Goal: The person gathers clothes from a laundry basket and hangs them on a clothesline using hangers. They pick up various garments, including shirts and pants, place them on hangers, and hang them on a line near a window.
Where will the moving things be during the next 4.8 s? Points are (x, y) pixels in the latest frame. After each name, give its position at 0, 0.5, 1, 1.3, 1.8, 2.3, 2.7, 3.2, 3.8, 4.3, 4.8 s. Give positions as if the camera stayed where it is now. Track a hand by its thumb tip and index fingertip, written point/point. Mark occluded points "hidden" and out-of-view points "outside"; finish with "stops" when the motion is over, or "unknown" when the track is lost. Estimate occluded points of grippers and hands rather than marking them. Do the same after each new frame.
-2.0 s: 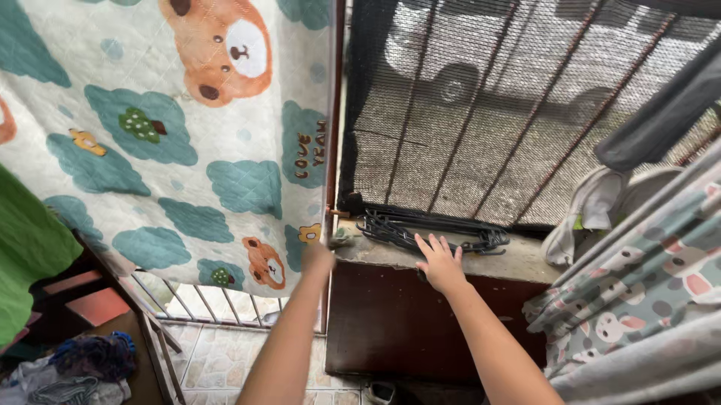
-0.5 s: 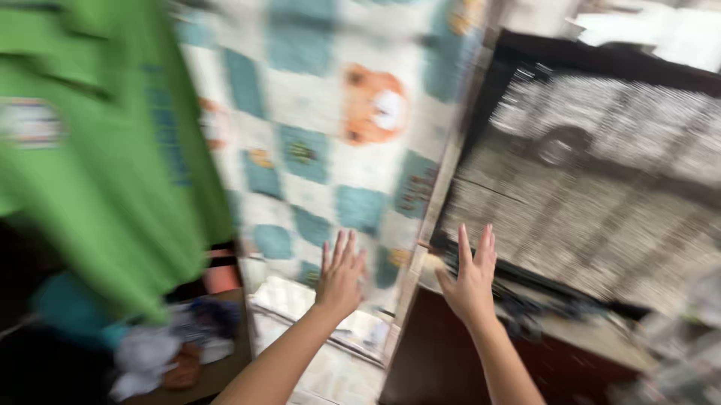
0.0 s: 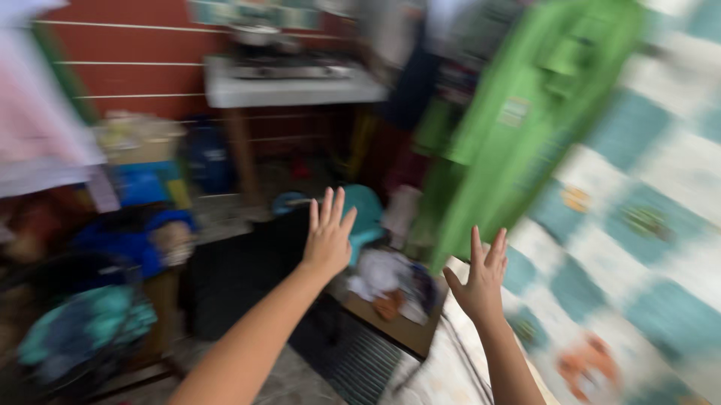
blue denim shorts: (70, 332) (70, 332) (70, 332) (70, 332) (102, 339) (75, 273) (73, 226) (254, 217) (256, 254) stops
dark navy shorts: hidden hidden hidden hidden (116, 354) (116, 354) (116, 354) (116, 354) (116, 354) (116, 354) outside
left hand: (346, 242)/(352, 210) (163, 275)/(150, 243) (59, 322)/(33, 299) (90, 347)/(63, 332) (126, 358)/(103, 375) (92, 284)/(105, 282) (127, 241)/(126, 226) (273, 245)/(270, 227) (284, 252)/(281, 230) (119, 318)/(110, 290) outside/(75, 400)
right hand: (445, 269)/(476, 228) (234, 261)/(242, 213) (147, 279)/(139, 233) (139, 299)/(121, 259) (144, 315)/(132, 282) (109, 307)/(118, 273) (151, 238)/(158, 231) (303, 234)/(311, 234) (306, 245)/(331, 226) (145, 307)/(151, 266) (193, 402)/(194, 397)

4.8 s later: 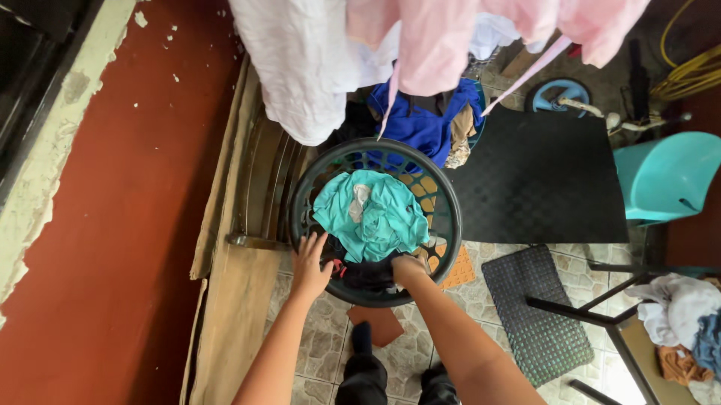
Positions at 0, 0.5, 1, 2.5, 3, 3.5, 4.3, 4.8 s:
dark navy shorts: (370, 273) (387, 187) (503, 132) (686, 291) (686, 291) (679, 273) (674, 324) outside
left hand: (331, 264)/(324, 234) (391, 219)/(380, 174) (479, 93)/(478, 80) (636, 283)/(649, 268) (616, 290)/(641, 280) (598, 283)/(618, 272) (675, 234)/(697, 229) outside
right hand: (396, 277)/(394, 270) (410, 175)/(402, 171) (587, 98)/(575, 97) (657, 350)/(677, 348) (631, 323)/(661, 324) (650, 311)/(665, 303) outside outside

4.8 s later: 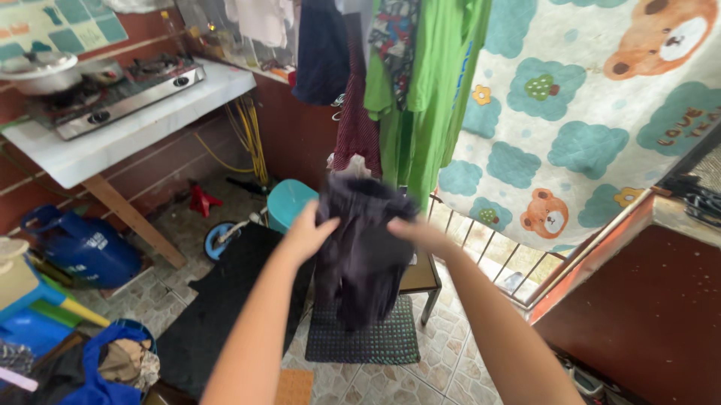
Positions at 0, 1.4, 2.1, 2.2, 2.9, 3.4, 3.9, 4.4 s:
dark navy shorts: (360, 253) (525, 287) (528, 296) (522, 294) (515, 259) (470, 271) (461, 253) (416, 248)
black plastic hanger: hidden hidden hidden hidden (675, 252) outside (475, 219) (439, 229)
left hand: (331, 213)/(323, 196) (472, 263)/(467, 253) (545, 263)/(547, 269) (536, 265)/(541, 268) (489, 245)/(506, 235) (457, 241)/(459, 242) (440, 234)/(455, 213) (347, 235)/(371, 213)
right hand: (392, 225)/(392, 207) (573, 265)/(571, 262) (699, 261)/(692, 248) (700, 259)/(692, 249) (698, 255)/(702, 249) outside (478, 232)/(477, 230) (487, 233)/(478, 230)

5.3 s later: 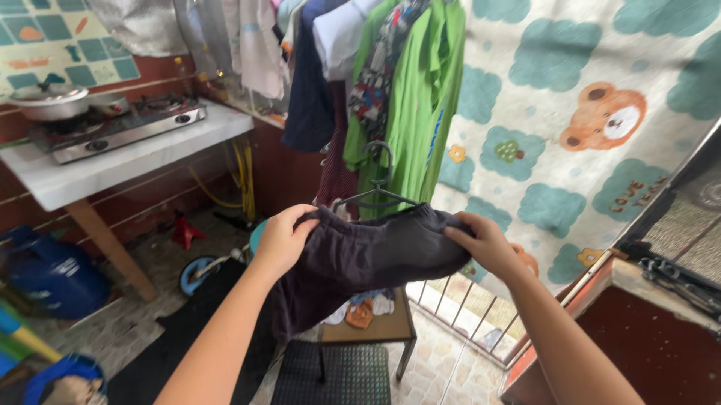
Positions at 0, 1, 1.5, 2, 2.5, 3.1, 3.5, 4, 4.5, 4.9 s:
dark navy shorts: (360, 256) (447, 40) stops
teal polo shirt with striped collar: hidden outside outside outside outside outside outside (164, 292) (350, 262) (444, 304)
left hand: (314, 220)/(315, 211) (287, 233)/(276, 200) outside outside outside outside (19, 353)/(22, 329) (193, 309)/(187, 301) (288, 236)/(298, 231) (409, 240)/(417, 240)

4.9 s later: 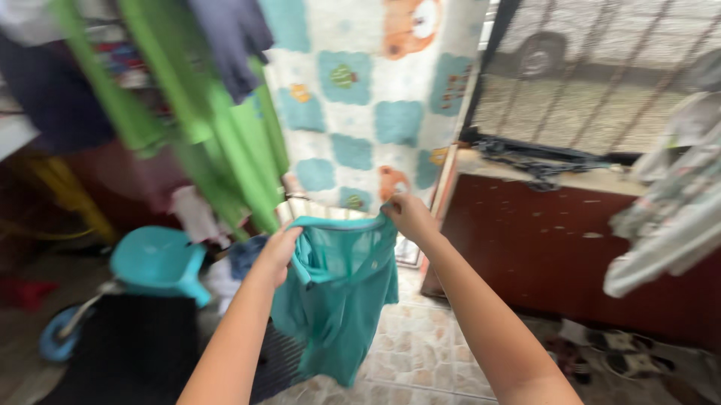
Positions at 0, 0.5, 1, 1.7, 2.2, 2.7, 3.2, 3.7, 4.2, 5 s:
teal polo shirt with striped collar: (338, 290) (416, 236) (427, 221) (380, 235) (333, 289) (214, 354) (99, 393) (176, 302) (283, 203) (253, 52)
black plastic hanger: hidden hidden (520, 177) (443, 184) (349, 199) (328, 238) (71, 283) (149, 210) (257, 94) outside
left hand: (300, 227)/(309, 224) (407, 207)/(410, 211) (401, 212)/(403, 217) (370, 214)/(368, 205) (304, 242)/(302, 233) (202, 301)/(211, 277) outside (66, 302)/(68, 284) (228, 133)/(217, 154) outside
right hand: (385, 209)/(390, 206) (534, 180)/(533, 177) (531, 175)/(526, 172) (429, 187)/(428, 188) (335, 219)/(322, 217) (261, 295)/(249, 283) (153, 220)/(143, 238) (236, 205)/(233, 197) (317, 99)/(313, 71) (321, 45)/(319, 10)

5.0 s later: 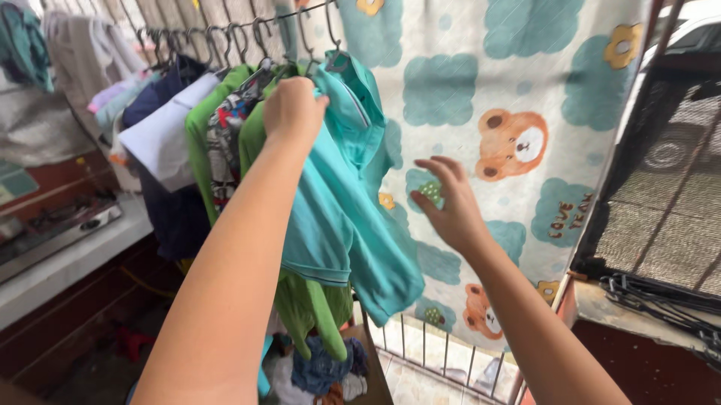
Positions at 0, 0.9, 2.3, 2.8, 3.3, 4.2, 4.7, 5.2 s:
teal polo shirt with striped collar: (338, 197) (391, 387) stops
left hand: (325, 98)/(311, 97) outside outside outside outside outside outside outside
right hand: (412, 196)/(417, 162) outside outside unknown

